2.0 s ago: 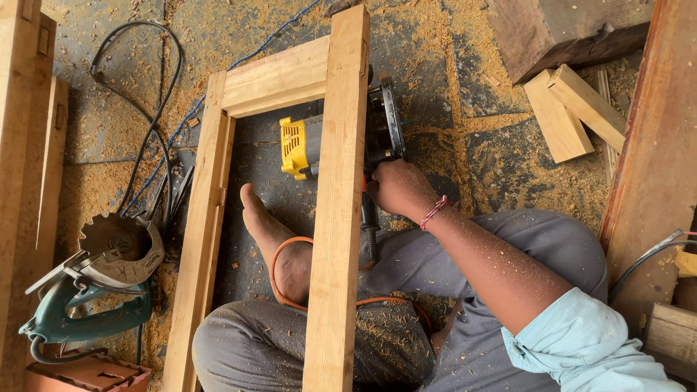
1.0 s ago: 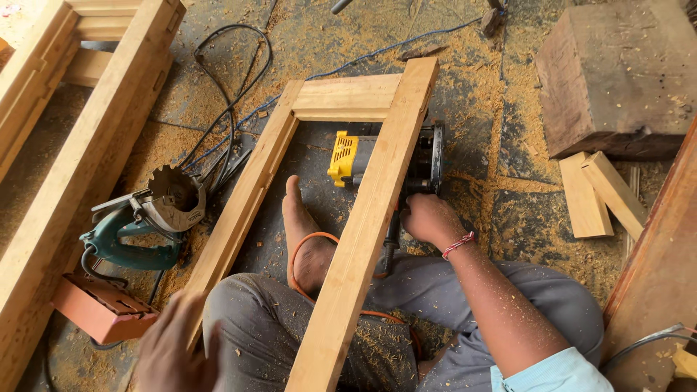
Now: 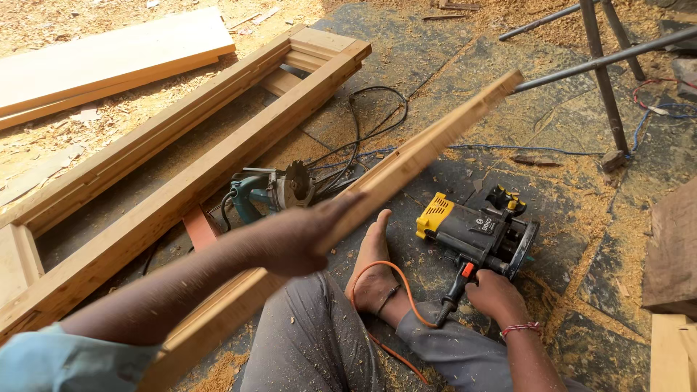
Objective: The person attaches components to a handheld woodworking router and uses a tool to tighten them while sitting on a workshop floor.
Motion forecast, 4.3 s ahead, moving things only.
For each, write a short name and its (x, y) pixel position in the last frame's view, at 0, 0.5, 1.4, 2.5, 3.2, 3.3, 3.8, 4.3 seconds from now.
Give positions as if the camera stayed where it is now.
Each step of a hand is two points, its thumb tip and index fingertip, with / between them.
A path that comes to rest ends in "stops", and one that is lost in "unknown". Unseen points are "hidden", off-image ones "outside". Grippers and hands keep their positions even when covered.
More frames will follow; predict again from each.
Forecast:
wooden frame: (316, 240) (268, 179) (321, 205) (338, 203) stops
black and yellow router: (477, 231) (475, 231) (481, 223) (491, 209) (514, 232) (516, 227) (512, 221) (513, 221)
left hand: (316, 258)/(362, 186) (234, 147)/(220, 102) (233, 154)/(222, 117) (447, 227)/(452, 186) (439, 199)/(438, 188) (453, 200)/(451, 193) (461, 209)/(455, 198) (452, 204)/(451, 196)
right hand: (472, 287)/(479, 291) (468, 283)/(476, 285) (475, 276)/(479, 282) (474, 262)/(479, 262) (545, 308)/(548, 276) (551, 306)/(554, 273) (549, 292)/(553, 260) (547, 288)/(553, 264)

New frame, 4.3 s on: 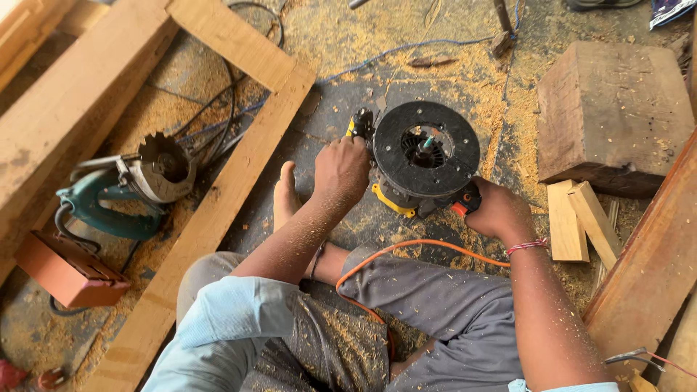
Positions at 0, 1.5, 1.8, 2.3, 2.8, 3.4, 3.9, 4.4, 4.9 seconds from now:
black and yellow router: (423, 160) (421, 157) (421, 159) (422, 158) (423, 156) (421, 158) (416, 160) (407, 167) (407, 165)
left hand: (357, 163)/(354, 154) (362, 171)/(354, 164) (360, 173)/(352, 164) (363, 172)/(355, 163) (362, 171)/(360, 164) (363, 170)/(359, 163) (356, 173)/(352, 166) (348, 185)/(341, 176) (348, 185)/(339, 175)
right hand: (470, 215)/(470, 189) (445, 227)/(472, 186) (448, 217)/(468, 194) (452, 215)/(465, 195) (444, 217)/(460, 189) (464, 189)/(461, 193) (468, 211)/(466, 198) (474, 218)/(483, 210) (474, 219)/(485, 213)

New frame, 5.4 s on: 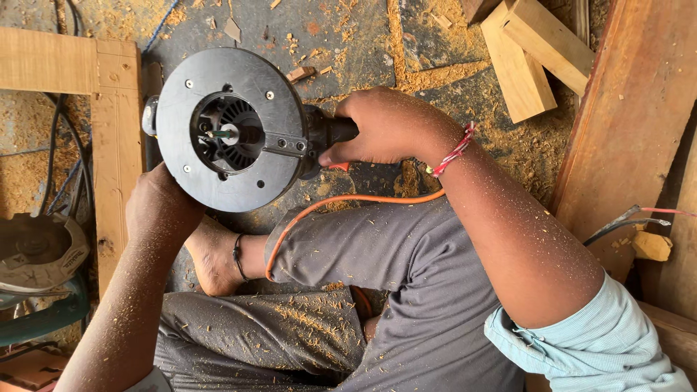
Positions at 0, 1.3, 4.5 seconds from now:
black and yellow router: (235, 133) (241, 134) (279, 144)
right hand: (327, 165)/(348, 140) (322, 159)/(331, 136) (332, 170)/(336, 121)

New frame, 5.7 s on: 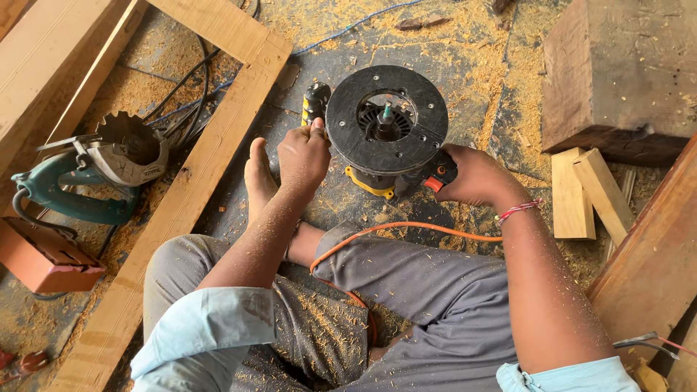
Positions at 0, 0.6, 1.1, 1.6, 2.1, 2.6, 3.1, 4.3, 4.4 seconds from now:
black and yellow router: (386, 131) (389, 131) (388, 132) (390, 132) (389, 144) (388, 141) (388, 136) stops
left hand: (317, 120)/(324, 146) (330, 146)/(320, 138) (328, 138)/(313, 132) (319, 126)/(332, 148) (328, 159)/(316, 151) (321, 145)/(330, 165) (334, 136)/(294, 123) (343, 82)/(343, 89) (345, 84)/(345, 89)
right hand: (439, 198)/(440, 161) (439, 199)/(439, 160) (438, 200)/(439, 161) (437, 200)/(437, 160) (439, 206)/(434, 165) (436, 205)/(432, 163) (425, 212)/(427, 156) outside outside

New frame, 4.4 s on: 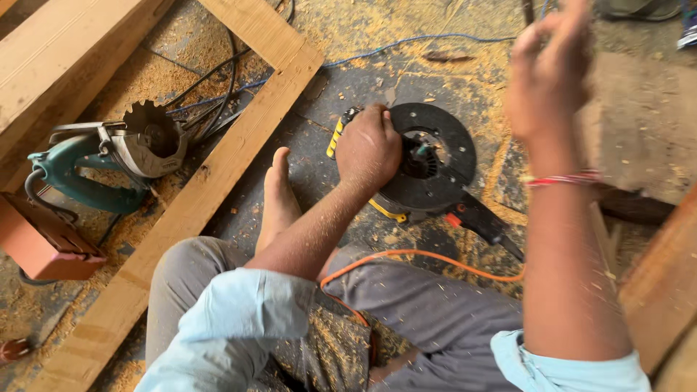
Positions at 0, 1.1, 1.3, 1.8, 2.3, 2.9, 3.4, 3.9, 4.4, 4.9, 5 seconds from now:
right hand: (520, 38)/(550, 9) (458, 80)/(451, 82) (496, 82)/(480, 82) (484, 72)/(498, 59) (495, 118)/(491, 106) (468, 197)/(476, 155) (467, 195)/(480, 160) (470, 188)/(480, 160) (466, 192)/(490, 154) (474, 193)/(491, 151) (473, 193)/(495, 148)

